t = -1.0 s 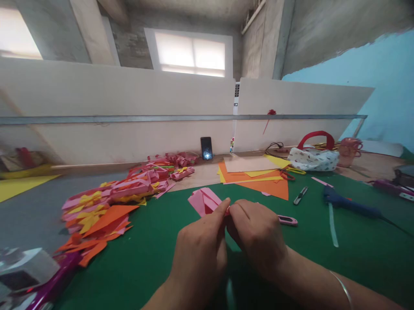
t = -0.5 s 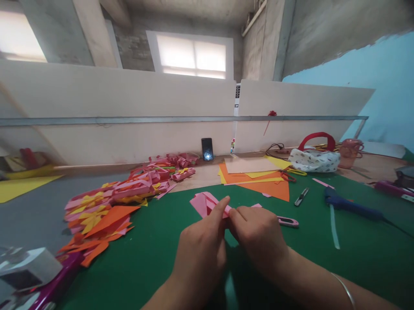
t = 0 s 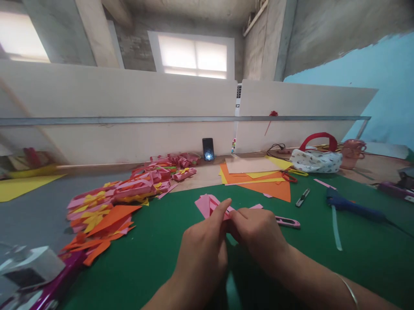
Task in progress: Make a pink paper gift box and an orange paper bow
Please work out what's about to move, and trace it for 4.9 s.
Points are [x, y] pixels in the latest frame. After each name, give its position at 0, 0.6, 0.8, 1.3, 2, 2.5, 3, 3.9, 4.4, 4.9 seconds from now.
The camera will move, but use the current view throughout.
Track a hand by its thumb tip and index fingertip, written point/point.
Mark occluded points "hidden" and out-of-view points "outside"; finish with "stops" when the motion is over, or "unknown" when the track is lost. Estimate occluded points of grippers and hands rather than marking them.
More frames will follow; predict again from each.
pink folded paper box: [211, 208] [208, 207] [207, 206] [209, 203] [226, 197] [222, 200] [225, 213] [224, 222] [223, 221] [234, 189]
left hand: [217, 232]/[229, 203] [215, 227]/[225, 200] [215, 226]/[226, 200] [220, 212]/[222, 195] [213, 210]/[222, 196] [216, 213]/[218, 192] [218, 225]/[219, 224] [210, 233]/[210, 242] [204, 235]/[215, 239] [181, 208]/[188, 205]
right hand: [234, 215]/[234, 228] [232, 214]/[227, 222] [234, 213]/[234, 226] [232, 216]/[230, 225] [239, 200]/[237, 191] [241, 200]/[236, 185] [241, 215]/[239, 219] [242, 225]/[238, 230] [244, 221]/[241, 228] [242, 197]/[238, 193]

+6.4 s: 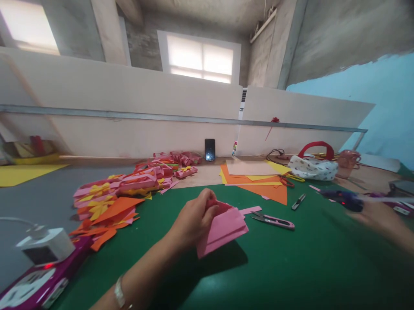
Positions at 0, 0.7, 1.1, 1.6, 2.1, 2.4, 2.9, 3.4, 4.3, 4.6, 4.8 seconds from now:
pink folded paper box: [223, 228] [226, 234] [228, 234] [228, 235] [228, 235] [228, 237] [230, 241] [212, 213] [207, 210] [207, 211] [210, 217]
blue hot glue gun: [321, 217] [288, 245] [291, 250] [283, 247] [281, 246] [281, 246] [285, 252] [322, 214] [329, 214] stops
long pink paper strip: [247, 211] [247, 211] [247, 211] [247, 211] [247, 211] [247, 211] [247, 211] [247, 211] [210, 226] [224, 190] [252, 155]
left hand: [214, 205]/[215, 207] [218, 214]/[223, 223] [218, 219]/[226, 226] [222, 220]/[230, 228] [230, 221]/[235, 228] [228, 220]/[235, 229] [228, 225]/[237, 235] [202, 204]/[213, 204] [206, 195]/[211, 200] [205, 200]/[214, 199] [203, 207]/[217, 204]

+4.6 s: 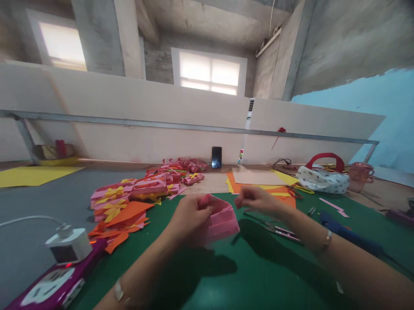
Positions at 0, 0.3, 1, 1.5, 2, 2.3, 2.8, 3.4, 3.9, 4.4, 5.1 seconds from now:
pink folded paper box: [218, 220] [220, 226] [222, 233] [224, 232] [225, 231] [227, 230] [226, 230] [226, 231] [224, 233] [227, 228] [229, 216]
long pink paper strip: [240, 200] [268, 167] [249, 217] [250, 218] [279, 217] [279, 218] [279, 220] [266, 218] [268, 212] [278, 200] [231, 196]
left hand: [216, 208]/[225, 207] [214, 215]/[227, 212] [223, 217]/[229, 224] [222, 217]/[224, 231] [227, 218]/[227, 231] [224, 217]/[228, 230] [232, 220]/[230, 229] [224, 216]/[229, 226] [230, 221]/[226, 219] [239, 230]/[229, 231] [231, 211]/[231, 214]
right hand: [240, 198]/[241, 202] [266, 170]/[265, 172] [234, 220]/[242, 227] [235, 222]/[236, 227] [238, 223]/[239, 228] [239, 221]/[243, 228] [233, 224]/[233, 227] [239, 224]/[226, 206] [241, 223]/[223, 201] [238, 221]/[224, 203] [237, 211]/[235, 211]

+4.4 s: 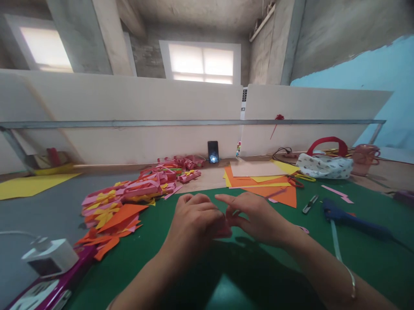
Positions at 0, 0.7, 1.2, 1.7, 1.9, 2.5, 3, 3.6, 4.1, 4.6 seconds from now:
pink folded paper box: [219, 226] [218, 215] [218, 214] [218, 217] [219, 216] [217, 217] [217, 217] [216, 213] [218, 217] [221, 193]
long pink paper strip: [268, 195] [210, 196] [218, 206] [218, 208] [215, 213] [218, 214] [216, 213] [217, 211] [219, 204] [239, 186]
left hand: [231, 228]/[220, 230] [220, 209]/[220, 212] [221, 207]/[221, 212] [222, 209]/[221, 213] [221, 209]/[220, 207] [219, 208]/[218, 214] [222, 213]/[217, 217] [217, 208]/[217, 210] [218, 213]/[220, 200] [207, 197]/[203, 197]
right hand: [231, 219]/[214, 201] [227, 209]/[223, 209] [224, 211]/[222, 208] [226, 213]/[224, 208] [228, 213]/[226, 206] [226, 212]/[223, 216] [225, 210]/[223, 214] [222, 211]/[218, 211] [224, 207]/[217, 208] [226, 206]/[228, 187]

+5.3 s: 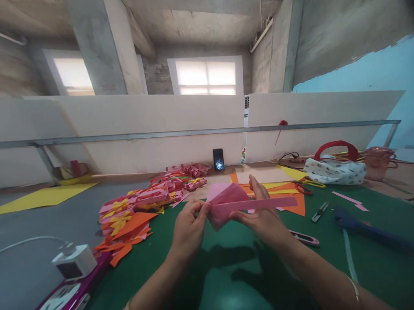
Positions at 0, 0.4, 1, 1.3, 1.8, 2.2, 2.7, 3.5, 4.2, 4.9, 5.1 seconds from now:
pink folded paper box: [226, 204] [226, 210] [227, 211] [225, 208] [228, 212] [229, 212] [227, 208] [226, 225] [229, 215] [211, 203] [212, 204]
long pink paper strip: [254, 205] [258, 205] [261, 201] [255, 198] [256, 197] [255, 198] [247, 196] [243, 208] [239, 201] [245, 222] [234, 209]
left hand: [210, 202]/[212, 217] [214, 203]/[211, 222] [220, 209]/[218, 217] [214, 203]/[214, 214] [215, 201]/[215, 213] [219, 208]/[217, 212] [213, 206]/[205, 192] [222, 226]/[225, 211] [222, 221]/[226, 224] [217, 212]/[220, 220] [213, 212]/[216, 220]
right hand: [230, 214]/[242, 180] [233, 208]/[230, 206] [237, 202]/[237, 194] [238, 202]/[238, 196] [238, 198]/[240, 198] [240, 199]/[246, 200] [240, 201]/[242, 195] [231, 219]/[226, 215] [237, 203]/[232, 206] [229, 224]/[228, 219] [232, 212]/[231, 212]

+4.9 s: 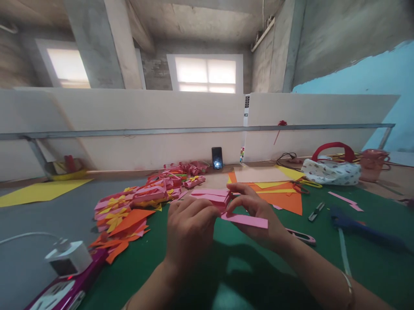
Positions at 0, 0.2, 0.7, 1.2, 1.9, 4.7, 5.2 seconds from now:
pink folded paper box: [211, 201] [211, 201] [212, 205] [212, 197] [214, 200] [234, 213] [234, 213]
long pink paper strip: [244, 220] [233, 207] [229, 214] [224, 222] [230, 218] [267, 270] [267, 269]
left hand: [216, 210]/[220, 217] [212, 209]/[215, 218] [218, 212]/[221, 223] [216, 210]/[218, 219] [218, 209]/[222, 216] [238, 236]/[245, 242] [238, 236]/[244, 242]
right hand: [229, 222]/[227, 217] [232, 210]/[230, 210] [231, 201]/[229, 211] [227, 224]/[231, 221] [231, 213]/[236, 217] unknown

